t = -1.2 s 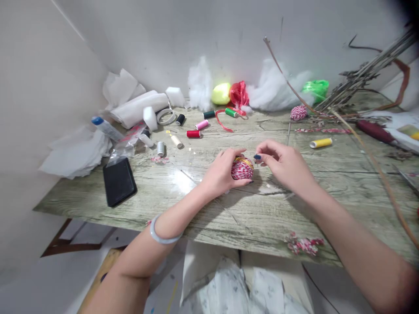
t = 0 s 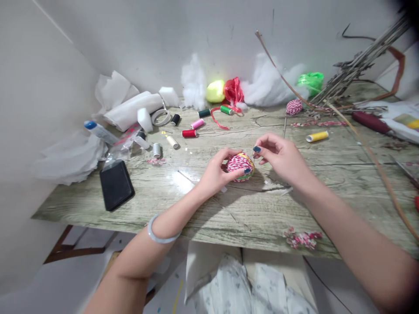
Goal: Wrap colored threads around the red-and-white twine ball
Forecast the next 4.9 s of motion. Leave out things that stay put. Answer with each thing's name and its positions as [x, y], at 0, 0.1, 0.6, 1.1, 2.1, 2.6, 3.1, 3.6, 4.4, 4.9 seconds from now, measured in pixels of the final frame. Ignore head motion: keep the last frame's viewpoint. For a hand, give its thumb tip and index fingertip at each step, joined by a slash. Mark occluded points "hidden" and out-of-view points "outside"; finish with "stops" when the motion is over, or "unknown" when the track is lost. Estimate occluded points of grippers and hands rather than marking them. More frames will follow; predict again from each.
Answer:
left hand: [246, 171]/[242, 155] [246, 171]/[242, 156] [248, 173]/[242, 155] [248, 172]/[242, 155] [250, 175]/[243, 155] [250, 175]/[243, 155] [251, 179]/[245, 154] [248, 174]/[244, 153] [245, 169]/[241, 156] [241, 170]/[238, 155]

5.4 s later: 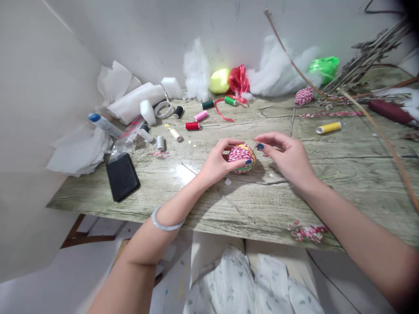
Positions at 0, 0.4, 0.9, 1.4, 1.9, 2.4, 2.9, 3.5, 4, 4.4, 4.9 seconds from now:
thin metal sewing needle: hidden [255, 149] [257, 149] [260, 148] hidden hidden hidden hidden [264, 154] [263, 157] hidden
left hand: [246, 162]/[243, 147] [247, 163]/[242, 145] [249, 164]/[244, 147] [255, 171]/[250, 151] [250, 164]/[245, 148] [248, 163]/[249, 151] [251, 172]/[250, 149] [253, 175]/[252, 146] [254, 179]/[255, 145] [255, 179]/[257, 150] [252, 172]/[253, 149]
right hand: [258, 146]/[255, 143] [258, 145]/[265, 129] [256, 146]/[256, 147] [263, 140]/[266, 145] [264, 151]/[261, 154] [259, 152]/[257, 155] [257, 149]/[257, 151] [255, 151]/[259, 151] [257, 145]/[264, 148] [257, 150]/[263, 152] [257, 152]/[260, 155]

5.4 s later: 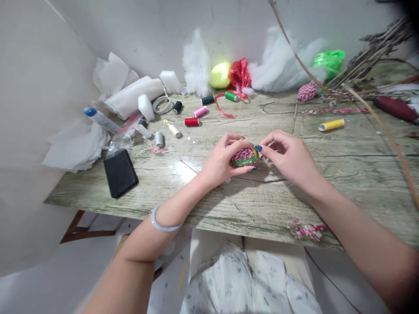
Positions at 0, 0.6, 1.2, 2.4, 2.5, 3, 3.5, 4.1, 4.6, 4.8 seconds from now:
left hand: [253, 168]/[252, 148] [253, 169]/[250, 141] [250, 169]/[251, 137] [253, 165]/[250, 144] [253, 166]/[250, 144] [246, 157]/[245, 152] stops
right hand: [261, 149]/[262, 152] [261, 148]/[261, 151] [263, 145]/[265, 148] [260, 151]/[257, 155] [260, 151]/[257, 155] [256, 157]/[251, 157] [256, 157]/[250, 156] [256, 157]/[253, 154] stops

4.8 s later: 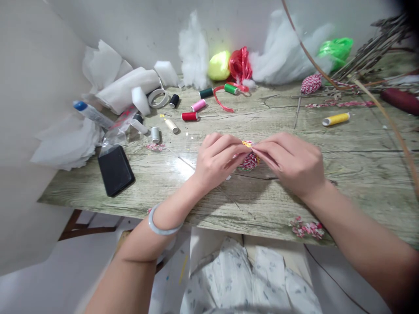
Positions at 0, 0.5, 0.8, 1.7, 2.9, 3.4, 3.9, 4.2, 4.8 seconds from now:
left hand: [247, 153]/[248, 151] [254, 158]/[244, 145] [249, 155]/[248, 152] [254, 158]/[248, 163] [252, 175]/[257, 141] [248, 172]/[258, 143] [241, 162]/[255, 141] [242, 162]/[254, 140] [247, 168]/[255, 139]
right hand: [256, 153]/[255, 151] [257, 152]/[254, 150] [257, 154]/[253, 153] [257, 155]/[253, 153] [257, 141]/[263, 140] [265, 137]/[271, 135] [268, 137]/[273, 135] [267, 139]/[273, 136] [264, 140]/[271, 138]

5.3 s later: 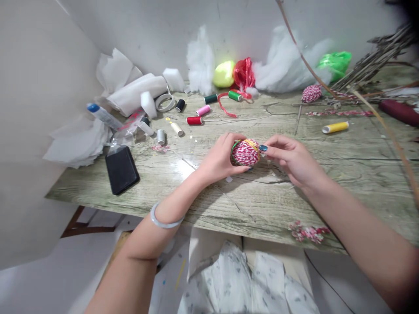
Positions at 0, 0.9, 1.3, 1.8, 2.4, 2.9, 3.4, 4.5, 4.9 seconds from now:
left hand: [248, 167]/[247, 142] [251, 171]/[251, 143] [252, 170]/[252, 142] [248, 167]/[249, 141] [250, 168]/[252, 142] [253, 173]/[257, 145] [249, 172]/[257, 145] [252, 170]/[255, 144] [250, 168]/[252, 143]
right hand: [260, 151]/[266, 152] [261, 148]/[267, 149] [260, 148]/[267, 149] [260, 148]/[267, 149] [262, 146]/[268, 147] [266, 141]/[274, 140] [270, 140]/[277, 139] [269, 140]/[276, 141] [269, 142]/[275, 143]

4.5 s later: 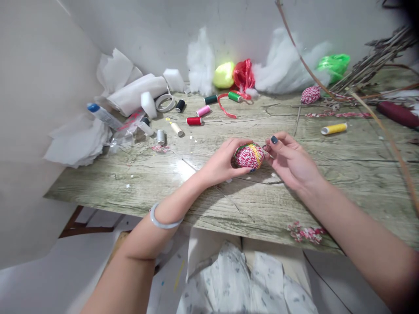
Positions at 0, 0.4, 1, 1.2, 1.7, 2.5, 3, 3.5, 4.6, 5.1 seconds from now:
red-and-white twine ball with yellow and green threads: [249, 156] [248, 155] [244, 151] [244, 151] [242, 150] [243, 148] [246, 156] [248, 157] [245, 154] [243, 155]
left hand: [251, 171]/[254, 144] [249, 169]/[252, 144] [248, 164]/[245, 140] [246, 165]/[248, 141] [245, 162]/[246, 139] [246, 162]/[242, 136] [251, 168]/[249, 144] [249, 164]/[248, 143] [246, 168]/[253, 143] [245, 167]/[252, 144]
right hand: [269, 141]/[275, 142] [268, 143]/[274, 144] [266, 144]/[272, 145] [267, 143]/[274, 144] [267, 144]/[272, 144] [264, 146]/[269, 147] [267, 144]/[273, 145] [267, 143]/[275, 143] [255, 154]/[259, 155] [254, 154]/[259, 154]

